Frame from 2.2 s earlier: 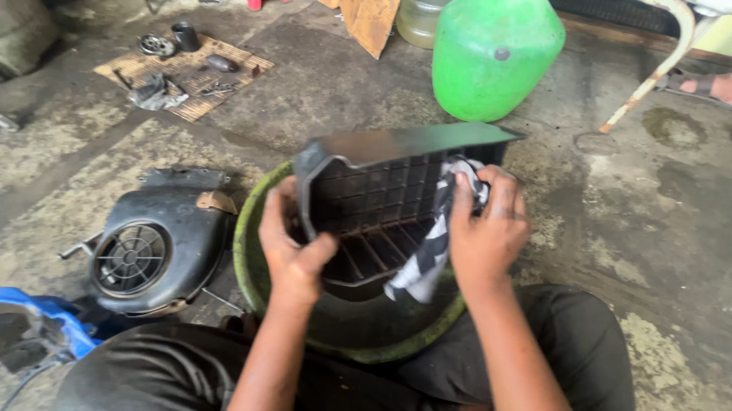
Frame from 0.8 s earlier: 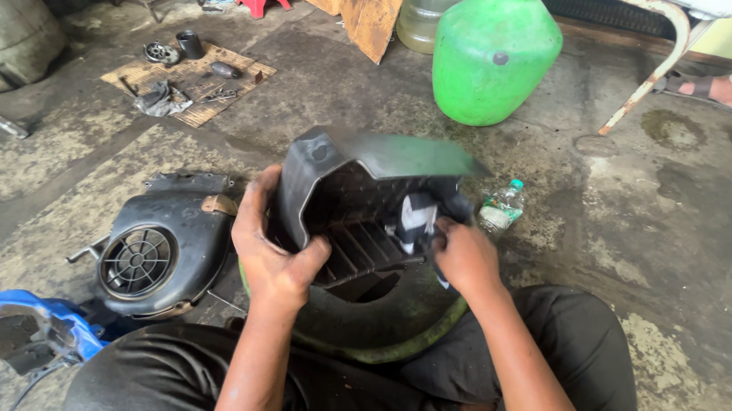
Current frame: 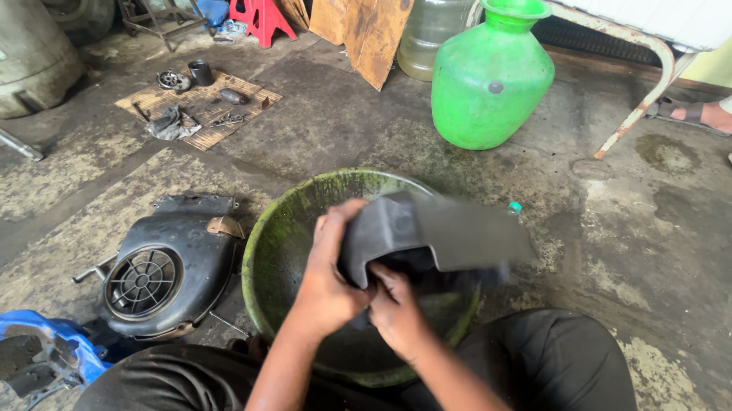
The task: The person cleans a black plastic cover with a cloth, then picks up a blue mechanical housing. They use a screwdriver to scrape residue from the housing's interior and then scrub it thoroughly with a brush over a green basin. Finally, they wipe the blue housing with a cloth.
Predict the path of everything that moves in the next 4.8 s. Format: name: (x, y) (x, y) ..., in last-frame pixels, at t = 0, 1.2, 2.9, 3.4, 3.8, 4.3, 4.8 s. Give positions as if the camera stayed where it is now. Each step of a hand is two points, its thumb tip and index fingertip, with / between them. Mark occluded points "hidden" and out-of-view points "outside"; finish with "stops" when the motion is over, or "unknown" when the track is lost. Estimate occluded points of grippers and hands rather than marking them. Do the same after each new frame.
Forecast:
black plastic cover: (426, 240) (357, 197) (280, 148) stops
black and white cloth: (412, 272) (433, 223) (583, 238) (573, 242) hidden hidden hidden
left hand: (372, 285)/(365, 208) (378, 267)/(342, 184) (248, 201)/(267, 176) (262, 213)/(263, 199) (200, 194)/(202, 184) (42, 309)/outside (30, 318)/outside
right hand: (382, 282)/(382, 250) (434, 157)/(437, 141) (615, 217)/(612, 214) (614, 217)/(615, 218) (600, 239)/(602, 234) unknown

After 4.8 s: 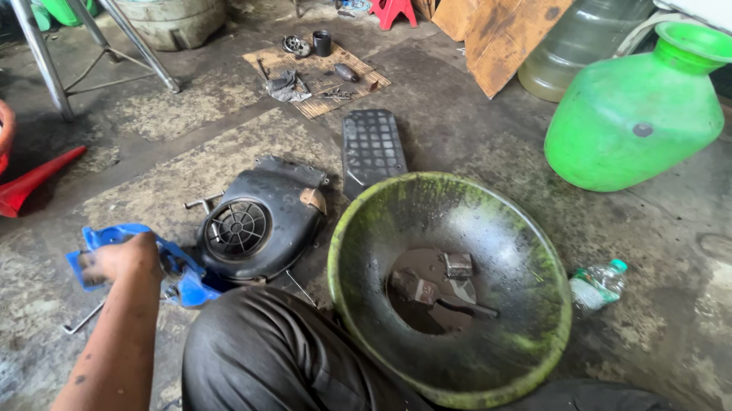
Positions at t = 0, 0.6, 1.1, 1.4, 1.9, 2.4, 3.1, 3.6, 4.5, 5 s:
blue plastic housing: (154, 260) (146, 159) (452, 256) (446, 256) (467, 201) (426, 189) (384, 173) (248, 137) (431, 99) (302, 122)
green basin: (450, 288) (450, 288) (450, 288) (450, 288) (450, 288) (450, 288) (442, 289) (489, 236) (503, 203) (503, 203)
left hand: (146, 235)/(88, 254) (143, 179)/(143, 170) (433, 286)/(448, 259) (414, 304)/(433, 286) (452, 228)/(394, 192) (411, 192)/(416, 186) (366, 184)/(372, 179) (205, 179)/(211, 173) (353, 48)/(370, 47) unknown

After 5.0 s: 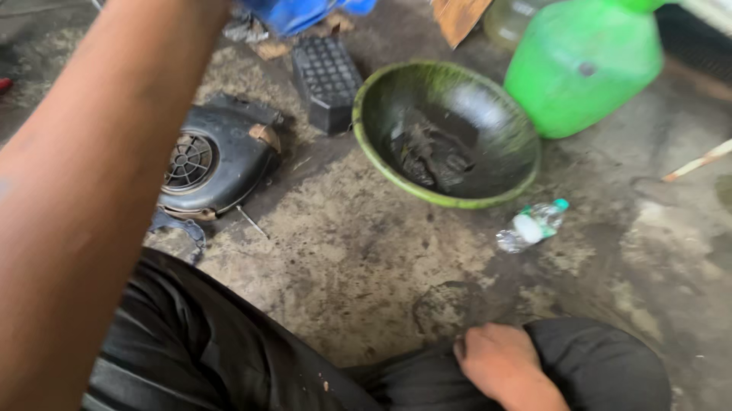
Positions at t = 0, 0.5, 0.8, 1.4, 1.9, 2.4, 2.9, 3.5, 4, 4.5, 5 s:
blue plastic housing: (215, 19) (29, 35) (49, 71) (98, 76) (353, 199) (374, 214) (376, 214) (379, 211) (360, 211) stops
screwdriver: (255, 225) (255, 225) (258, 229) (414, 241) (432, 218) (413, 237) (400, 256) (433, 238) (412, 243) (397, 249) (401, 236)
right hand: (457, 345)/(478, 359) (310, 292)/(311, 267) (269, 237)/(271, 236) (421, 256)/(413, 260) (436, 235)/(434, 229) (420, 254)/(420, 252) (417, 280)/(406, 261) (434, 250)/(436, 249) (415, 257)/(412, 250) (400, 259)/(394, 256) (398, 255)/(397, 253)

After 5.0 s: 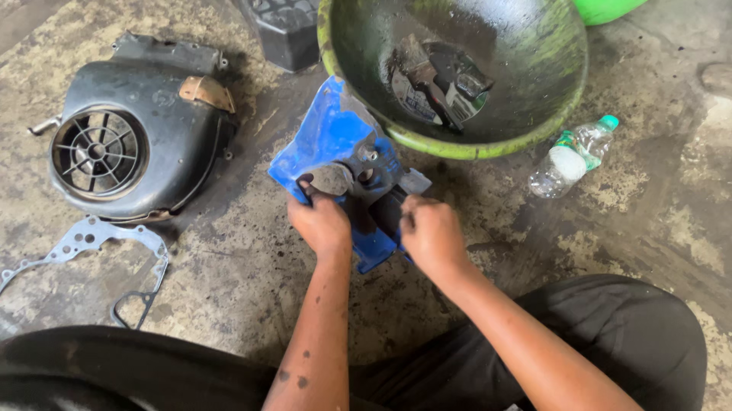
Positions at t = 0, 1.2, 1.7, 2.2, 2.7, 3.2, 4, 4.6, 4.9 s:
blue plastic housing: (349, 174) (349, 187) (371, 209) (372, 218) (374, 215) (376, 213) stops
screwdriver: (406, 211) (395, 242) (392, 235) (380, 252) (394, 231) (378, 250) (378, 256) (383, 258) (390, 254)
left hand: (303, 184)/(306, 182) (307, 193)/(310, 187) (325, 176)/(325, 167) (330, 177)/(328, 178) (330, 175)/(326, 173) (331, 169)/(326, 169) (335, 173)/(333, 170) stops
right hand: (402, 226)/(402, 224) (407, 244)/(397, 237) (409, 239)/(391, 236) (414, 257)/(391, 249) (406, 240)/(400, 235) (401, 250)/(386, 247) (393, 251)/(388, 250) (399, 257)/(390, 252) (405, 254)/(396, 246)

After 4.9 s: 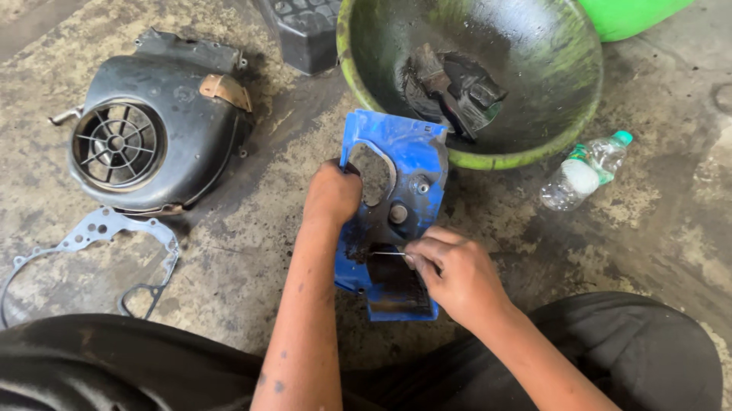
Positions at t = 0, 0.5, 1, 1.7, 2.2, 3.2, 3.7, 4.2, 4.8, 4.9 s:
screwdriver: (404, 253) (409, 237) (417, 236) (410, 251) (403, 255) (434, 220) (430, 227) (434, 206) (438, 203) (433, 220)
left hand: (349, 172)/(345, 173) (349, 173)/(347, 173) (353, 173)/(348, 175) (352, 172)/(357, 170) (354, 175)/(357, 172) stops
right hand: (418, 254)/(410, 246) (416, 245)/(417, 240) (421, 247)/(425, 246) (417, 255)/(416, 251) (412, 257)/(413, 257) (435, 233)/(437, 230) (431, 233)/(439, 234) (437, 217)/(441, 215) (437, 214)/(443, 214) (435, 224)/(441, 225)

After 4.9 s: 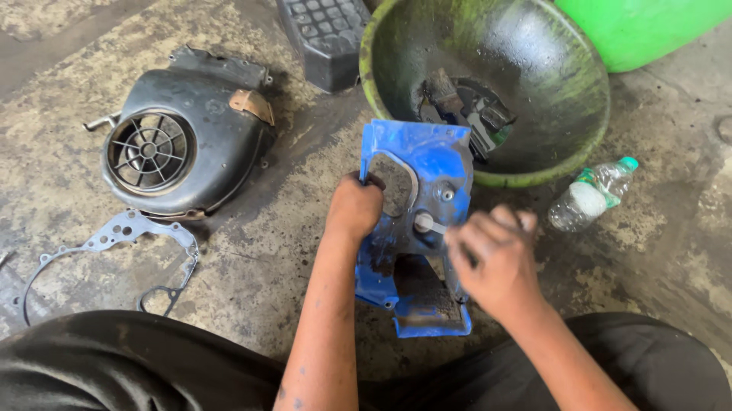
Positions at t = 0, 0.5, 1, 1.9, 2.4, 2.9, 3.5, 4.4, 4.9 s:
blue plastic housing: (414, 226) (420, 226) (411, 233) (413, 237) (406, 235) (409, 238) (401, 220) (407, 218) (411, 210)
screwdriver: (448, 232) (460, 212) (519, 202) (544, 198) (536, 205) (525, 203) (479, 246) (483, 208) (451, 232)
left hand: (373, 185)/(379, 183) (377, 185)/(377, 183) (372, 186)/(381, 183) (379, 182)/(390, 176) (370, 184)/(384, 174) (374, 186)/(387, 174) (360, 169)/(372, 164) (358, 176)/(368, 171) (363, 171)/(375, 167)
right hand: (451, 235)/(457, 237) (459, 222)/(467, 225) (517, 206)/(525, 203) (541, 206)/(548, 208) (535, 213)/(542, 215) (525, 212)/(531, 210) (484, 251)/(494, 252) (479, 217)/(490, 222) (453, 239)/(462, 240)

